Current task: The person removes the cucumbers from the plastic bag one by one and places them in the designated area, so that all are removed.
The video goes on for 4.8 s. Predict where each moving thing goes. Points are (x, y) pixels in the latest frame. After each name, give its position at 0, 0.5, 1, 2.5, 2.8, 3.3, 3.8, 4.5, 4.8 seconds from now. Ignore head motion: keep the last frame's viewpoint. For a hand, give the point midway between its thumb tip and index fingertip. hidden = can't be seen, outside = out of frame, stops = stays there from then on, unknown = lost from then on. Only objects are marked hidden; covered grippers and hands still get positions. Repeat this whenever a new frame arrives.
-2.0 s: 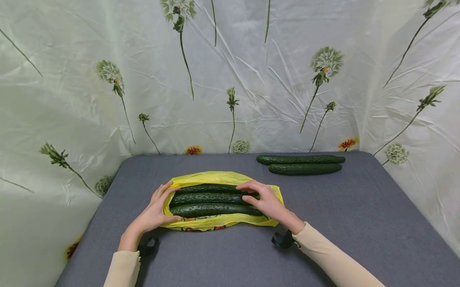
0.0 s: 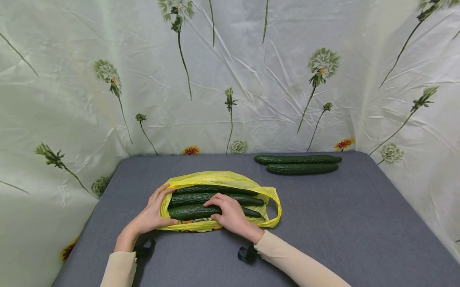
green cucumber: (214, 210) (214, 212) (214, 212) (221, 203) (229, 201) (239, 198) (243, 197) (251, 193) (257, 192)
right hand: (204, 212) (204, 214) (204, 211) (219, 202) (223, 201) (233, 199) (238, 197) (247, 191) (252, 190)

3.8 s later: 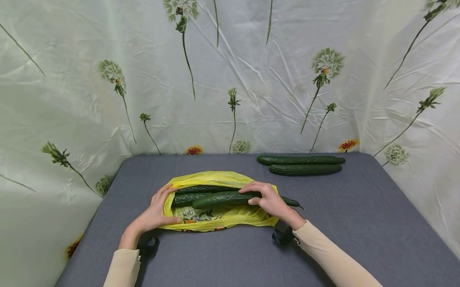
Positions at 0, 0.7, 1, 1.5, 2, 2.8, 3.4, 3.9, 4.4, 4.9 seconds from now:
green cucumber: (246, 197) (254, 194) (260, 192) (267, 190) (274, 188) (287, 188) (296, 186) (303, 185) (308, 184) (314, 183)
right hand: (241, 197) (250, 192) (255, 191) (263, 189) (270, 188) (283, 188) (292, 186) (299, 185) (305, 183) (309, 182)

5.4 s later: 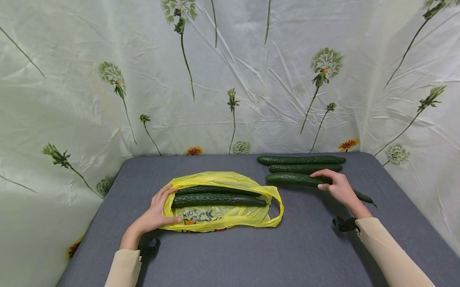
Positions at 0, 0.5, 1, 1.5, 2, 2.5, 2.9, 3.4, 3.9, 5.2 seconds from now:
right hand: (314, 181) (316, 181) (315, 178) (315, 176) (316, 177) (315, 178) (315, 177) (309, 177) (301, 177) (282, 178)

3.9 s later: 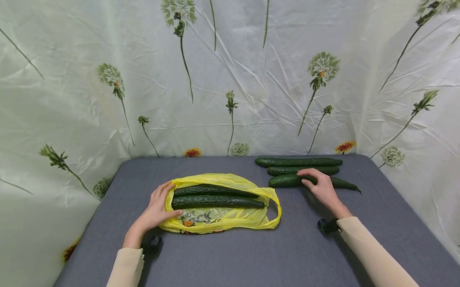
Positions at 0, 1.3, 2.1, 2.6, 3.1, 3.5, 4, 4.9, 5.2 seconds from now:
right hand: (299, 178) (280, 180) (262, 182) (252, 184) (240, 189) (230, 193) (219, 199) (214, 205) (215, 205)

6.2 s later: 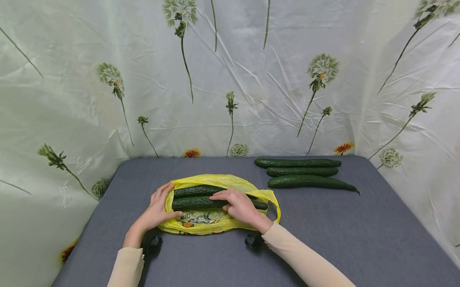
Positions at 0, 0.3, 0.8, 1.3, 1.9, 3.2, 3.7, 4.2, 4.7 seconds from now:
green cucumber: (219, 203) (221, 200) (225, 197) (233, 195) (242, 194) (261, 192) (271, 191) (280, 191) (289, 191)
right hand: (215, 202) (219, 200) (227, 197) (236, 197) (245, 195) (265, 194) (274, 193) (283, 194) (291, 194)

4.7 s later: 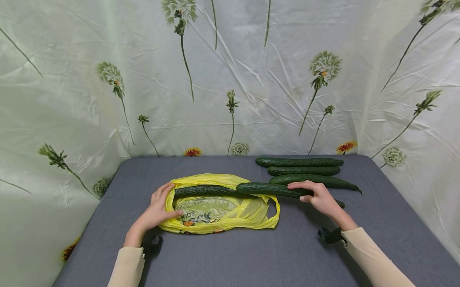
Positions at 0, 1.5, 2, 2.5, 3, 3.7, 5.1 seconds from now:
green cucumber: (290, 191) (316, 193) (323, 194) stops
right hand: (293, 194) (317, 197) (324, 198) (329, 194) (332, 192) (329, 191) (307, 189)

